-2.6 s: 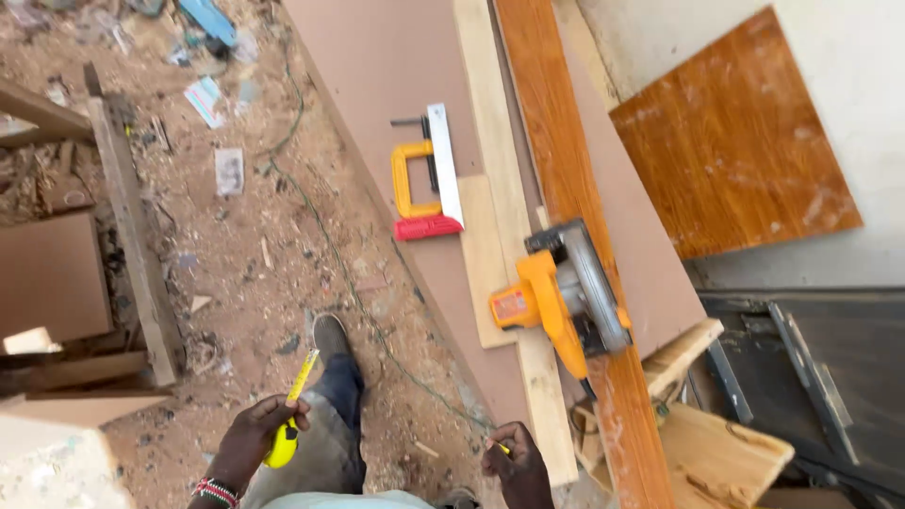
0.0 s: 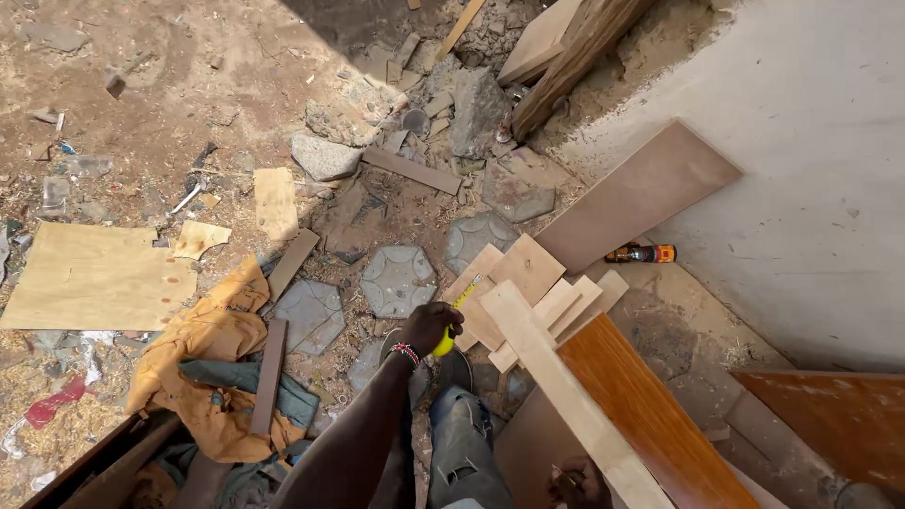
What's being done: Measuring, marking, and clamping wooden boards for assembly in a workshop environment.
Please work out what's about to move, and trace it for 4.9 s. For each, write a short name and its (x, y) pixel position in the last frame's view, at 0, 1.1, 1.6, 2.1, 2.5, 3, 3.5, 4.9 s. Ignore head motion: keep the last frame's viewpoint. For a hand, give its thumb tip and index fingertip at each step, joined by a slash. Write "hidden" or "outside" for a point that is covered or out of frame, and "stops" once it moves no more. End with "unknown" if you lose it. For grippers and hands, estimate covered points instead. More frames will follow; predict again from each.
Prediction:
yellow tape measure: (443, 342) (457, 339) (459, 339) (458, 338) (459, 338) (457, 330) (420, 378) outside
left hand: (454, 322)/(460, 329) (473, 306)/(477, 316) (476, 308)/(478, 316) (475, 308)/(481, 317) (477, 308)/(481, 317) (470, 298)/(475, 308) (436, 342)/(429, 354) (549, 399)/(541, 390)
right hand: (555, 473)/(562, 479) (507, 296)/(511, 296) (503, 284)/(504, 285) (503, 284)/(504, 285) (503, 285)/(504, 285) (503, 286)/(505, 286) (506, 294)/(507, 292) outside

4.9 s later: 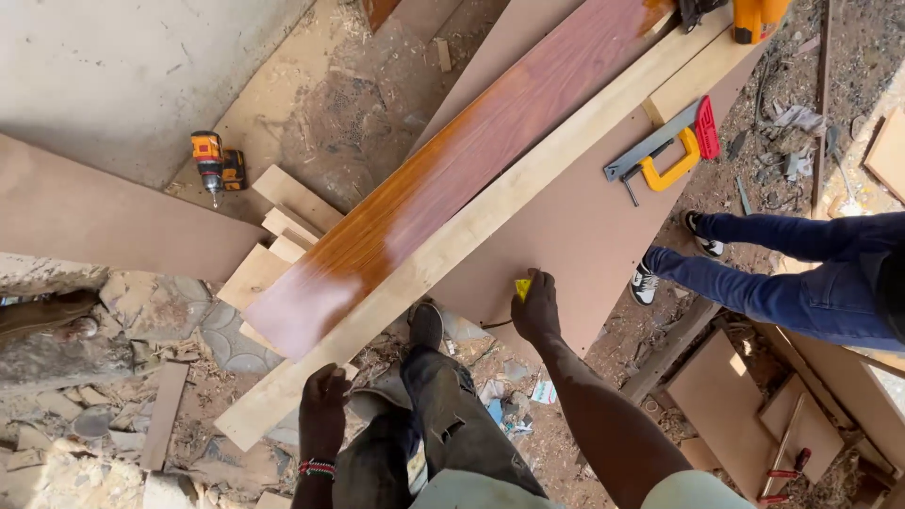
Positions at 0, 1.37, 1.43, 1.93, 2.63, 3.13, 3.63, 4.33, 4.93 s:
short yellow pencil: hidden (591, 162) (592, 162) (610, 157) (611, 165) (606, 165) (601, 161) (593, 163) (592, 166)
orange circular saw: (742, 14) (742, 14) (742, 14) (742, 32) (743, 55) outside outside outside outside
long glossy orange-brown board: (460, 170) (460, 170) (460, 170) (460, 170) (460, 170) (460, 170) (460, 170) (460, 170) (554, 66)
left hand: (341, 373)/(340, 367) (618, 126)/(616, 115) (669, 89)/(667, 76) unknown
right hand: (518, 297)/(529, 274) (565, 173)/(583, 155) (567, 171)/(585, 155) (597, 166)/(609, 148) (596, 174)/(610, 156) (588, 174)/(607, 155) (584, 170)/(600, 153) (569, 172)/(590, 155) (569, 175)/(588, 158)

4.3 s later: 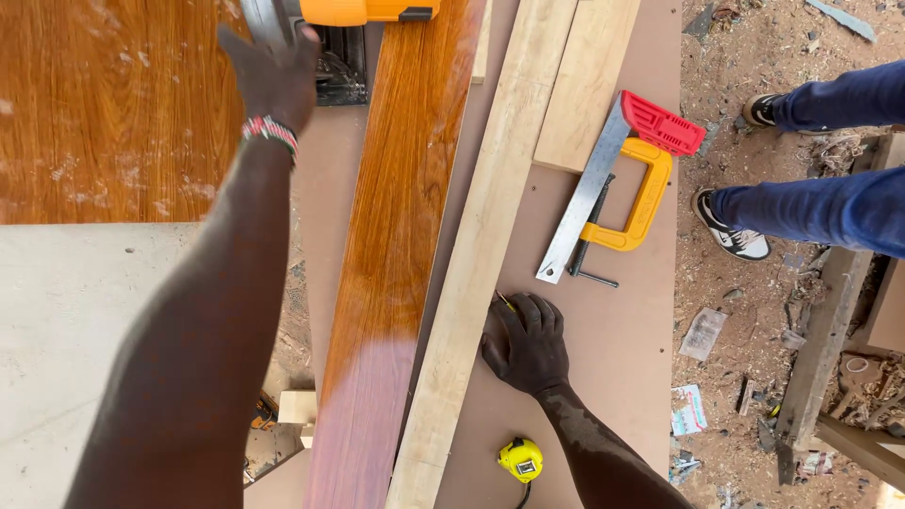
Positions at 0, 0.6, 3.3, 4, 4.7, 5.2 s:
orange circular saw: (332, 25) (315, 19) (315, 19) (315, 19) hidden hidden
long glossy orange-brown board: (392, 240) (403, 192) (432, 248) (427, 236) (420, 310) (440, 314)
yellow C-clamp: (629, 198) (629, 198) (629, 198) (629, 198) (625, 193) (667, 221)
left hand: (313, 19)/(215, 15) (442, 265)/(354, 217) outside/(323, 489) (453, 359)/(385, 315) (443, 444)/(366, 412) outside
right hand: (484, 334)/(493, 302) (488, 334)/(496, 302) (482, 344)/(492, 311) (487, 334)/(496, 302) (575, 297)/(570, 271) (632, 309)/(640, 274)

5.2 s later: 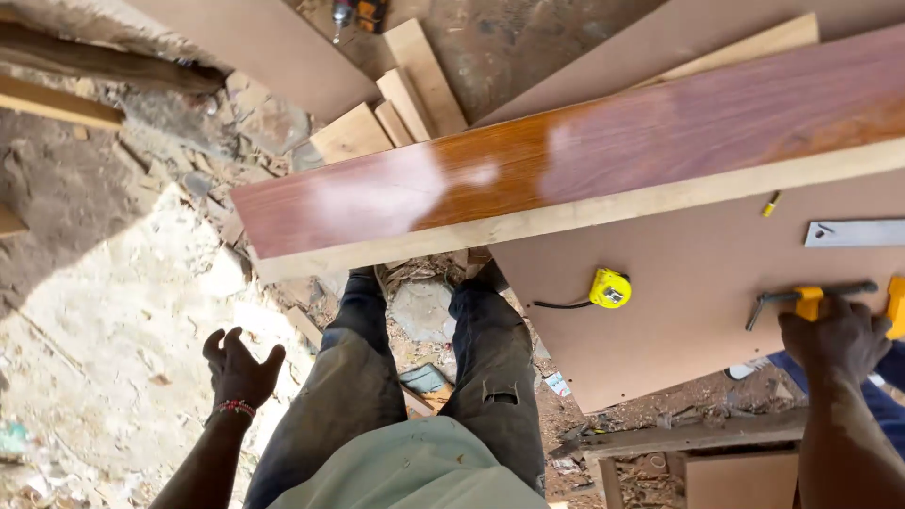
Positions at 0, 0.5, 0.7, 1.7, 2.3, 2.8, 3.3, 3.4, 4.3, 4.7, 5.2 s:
long glossy orange-brown board: (594, 153) (594, 153) (401, 186) (315, 242) (330, 243) (336, 239) (335, 236) (335, 237) (328, 245) (304, 244) (304, 244)
yellow C-clamp: (848, 304) (695, 392) (543, 399) (385, 340) (388, 341) (390, 339) (388, 336) (389, 336) (393, 331) (361, 353) (259, 277)
left hand: (284, 351)/(243, 331) (254, 267)/(238, 252) (243, 226)/(266, 231) (222, 229)/(238, 252) (232, 230)/(246, 248) (242, 230)/(251, 248) (243, 227)/(249, 246) (243, 227)/(248, 247) (224, 234)/(248, 244) (292, 328)/(308, 325) (175, 287)/(199, 285)
right hand: (792, 314)/(823, 306) (683, 410)/(657, 416) (514, 429)/(495, 436) (329, 369)/(343, 368) (334, 371)/(347, 371) (335, 369)/(350, 368) (332, 367)/(349, 367) (333, 366)/(349, 367) (340, 365)/(350, 355) (271, 405)/(289, 381) (159, 350)/(182, 341)

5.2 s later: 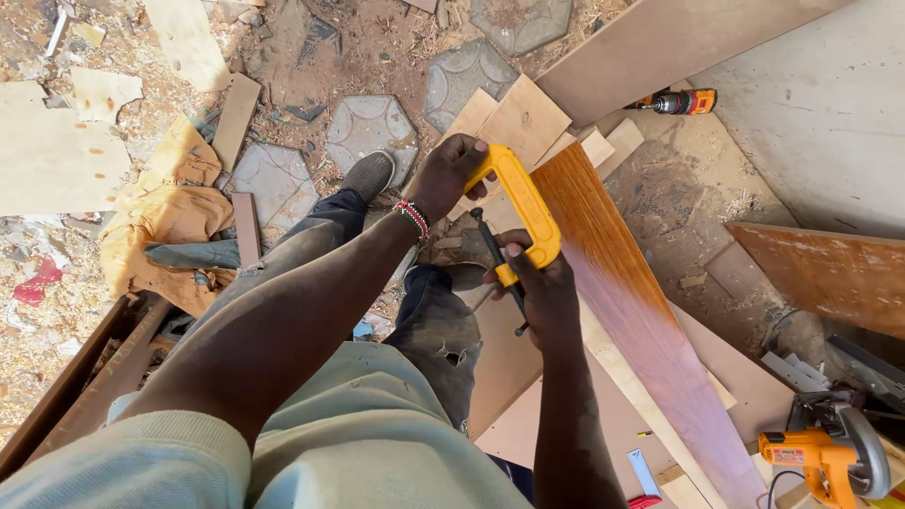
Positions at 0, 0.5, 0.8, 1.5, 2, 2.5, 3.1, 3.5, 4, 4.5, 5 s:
yellow C-clamp: (516, 212) (535, 162) (530, 159) (482, 309) (526, 459) (548, 508) (450, 506) (407, 467) (373, 468) (452, 416) (554, 245)
left hand: (488, 143)/(487, 158) (525, 111)/(512, 139) (521, 104)/(507, 124) (471, 305)/(467, 267) outside/(495, 489) outside/(537, 506) (357, 472)/(460, 454) (320, 449)/(406, 434) (297, 452)/(390, 430) (414, 416)/(456, 404) (541, 264)/(565, 234)
right hand: (511, 246)/(501, 239) (541, 180)/(546, 173) (531, 175)/(534, 168) (479, 355)/(470, 303) (675, 451)/(606, 450) outside outside/(633, 502) outside/(547, 481) outside (628, 457)/(635, 413) (547, 278)/(553, 306)

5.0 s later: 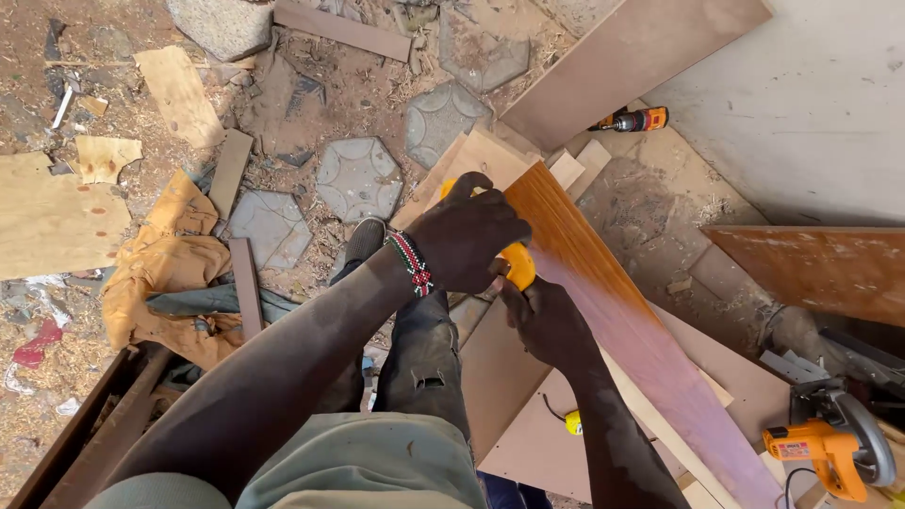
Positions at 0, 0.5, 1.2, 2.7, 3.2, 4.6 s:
yellow C-clamp: (506, 252) (490, 180) (483, 190) (494, 210) stops
left hand: (496, 270)/(513, 240) (456, 139)/(458, 157) (451, 156)/(469, 181) (473, 183)/(482, 179) (474, 186)/(481, 178) (472, 176)/(482, 191)
right hand: (503, 282)/(514, 308) (505, 204)/(528, 225) (499, 210)/(519, 224) (517, 298)/(533, 317) (515, 278)/(528, 294) (494, 294)/(500, 303)

